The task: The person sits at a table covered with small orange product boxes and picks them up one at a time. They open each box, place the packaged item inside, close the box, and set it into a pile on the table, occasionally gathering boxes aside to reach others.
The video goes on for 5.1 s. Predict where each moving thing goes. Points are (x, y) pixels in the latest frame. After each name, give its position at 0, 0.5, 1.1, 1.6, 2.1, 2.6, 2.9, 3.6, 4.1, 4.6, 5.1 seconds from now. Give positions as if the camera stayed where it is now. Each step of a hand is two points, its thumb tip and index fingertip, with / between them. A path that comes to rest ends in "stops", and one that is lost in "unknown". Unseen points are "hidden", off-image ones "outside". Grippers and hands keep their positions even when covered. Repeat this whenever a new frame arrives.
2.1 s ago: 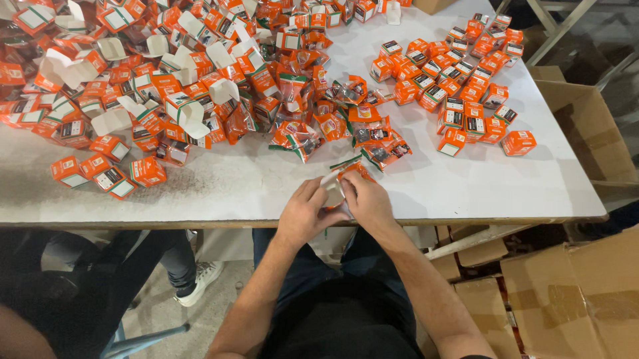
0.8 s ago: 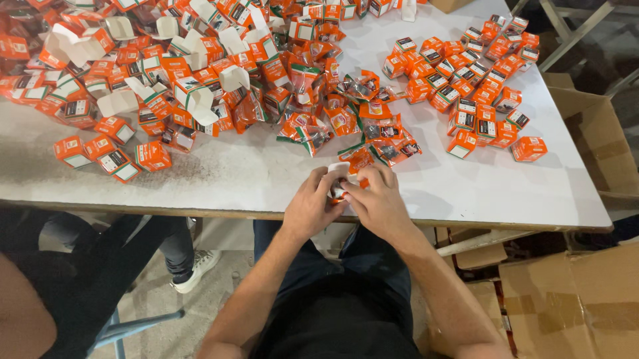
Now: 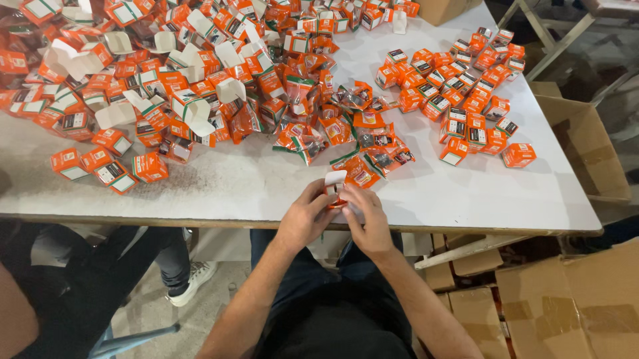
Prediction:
small orange product box: (335, 194) (336, 199) (336, 198) (413, 180) (432, 148) stops
small orange product box: (196, 114) (196, 114) (196, 114) (196, 114) (196, 114) (226, 117) (305, 193) (345, 197) stops
orange and clear plastic packet: (357, 169) (357, 169) (357, 169) (357, 169) (342, 192) (356, 212) (362, 210) (370, 207) (360, 210) (367, 208) (351, 189)
left hand: (337, 211)/(335, 196) (334, 212)/(323, 198) (332, 214)/(333, 203) (318, 205)/(317, 194) (219, 141)/(233, 114) (242, 141)/(228, 103) (311, 206)/(300, 179) (334, 200)/(333, 192) (328, 201)/(327, 195) (347, 217)/(342, 188) (352, 217)/(348, 179)
right hand: (348, 208)/(348, 188) (344, 208)/(337, 192) (338, 212)/(336, 199) (408, 195)/(410, 179) (333, 202)/(336, 171) (359, 202)/(351, 192) (363, 194)/(357, 188) (361, 198)/(365, 186) (359, 201)/(355, 197) (357, 206)/(369, 194) (349, 203)/(362, 187)

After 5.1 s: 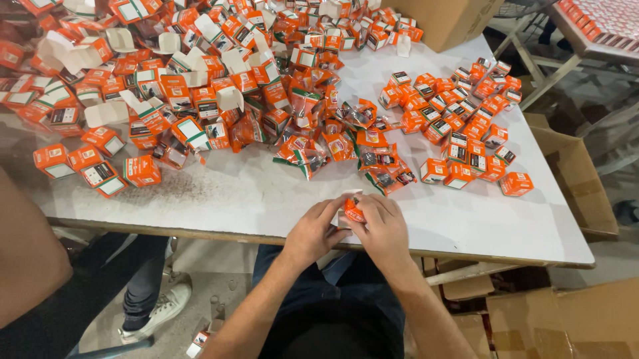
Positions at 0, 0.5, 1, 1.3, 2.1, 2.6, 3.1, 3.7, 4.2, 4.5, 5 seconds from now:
small orange product box: (344, 216) (348, 219) (351, 217) (352, 216) (350, 221) (353, 220) (349, 221) (350, 219) (447, 188) stops
orange and clear plastic packet: (391, 177) (391, 177) (391, 177) (391, 177) (391, 177) (391, 177) (391, 177) (391, 177) (384, 178) (391, 187) (399, 217)
left hand: (347, 235)/(347, 196) (348, 237)/(347, 208) (346, 238)/(347, 213) (344, 234)/(346, 217) (345, 236)/(338, 217) (347, 235)/(348, 211) (344, 237)/(341, 214) (339, 237)/(345, 224) (339, 236)/(344, 219) (323, 193)/(326, 179) (284, 121)/(286, 95)
right hand: (346, 221)/(361, 206) (357, 225)/(355, 211) (352, 224)/(355, 212) (357, 224)/(366, 204) (351, 230)/(354, 216) (350, 227)/(354, 215) (353, 235)/(349, 223) (346, 240)/(349, 225) (385, 180)/(400, 169) (381, 190)/(397, 169) (403, 204)/(398, 196)

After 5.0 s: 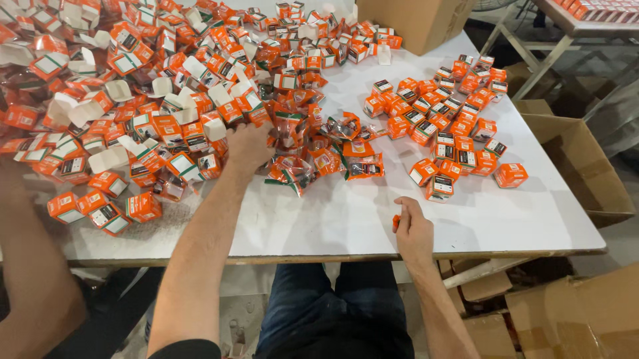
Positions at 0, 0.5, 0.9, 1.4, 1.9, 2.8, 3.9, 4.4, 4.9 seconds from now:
small orange product box: (262, 141) (337, 196) (339, 229) (342, 226) (339, 226) (337, 223) (342, 221) (340, 226) (342, 228)
orange and clear plastic packet: (397, 222) (377, 232) (370, 232) (367, 233) (367, 237) (339, 222) (343, 221) hidden hidden
left hand: (276, 142)/(275, 118) (332, 221)/(328, 195) (332, 239)/(328, 225) (334, 232)/(322, 226) (341, 240)/(335, 210) (337, 237)/(327, 218) (342, 237)/(338, 227) (335, 238)/(325, 227) (339, 241)/(329, 227)
right hand: (403, 208)/(397, 201) (376, 223)/(376, 209) (360, 226)/(361, 217) (358, 228)/(362, 222) (358, 252)/(376, 224) (342, 228)/(342, 221) (351, 227)/(350, 217) (344, 237)/(340, 218) (345, 236)/(342, 222)

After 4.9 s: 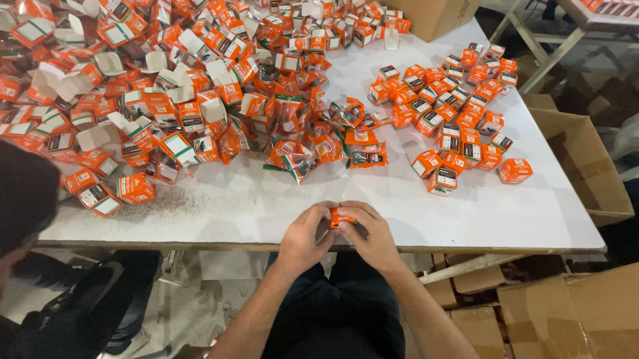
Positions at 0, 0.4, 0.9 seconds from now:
small orange product box: (339, 217) (347, 212) (417, 173)
left hand: (336, 231)/(327, 216) (328, 232)/(337, 215) (261, 111)/(253, 88)
right hand: (343, 226)/(340, 211) (357, 229)/(351, 212) (344, 164)/(349, 150)

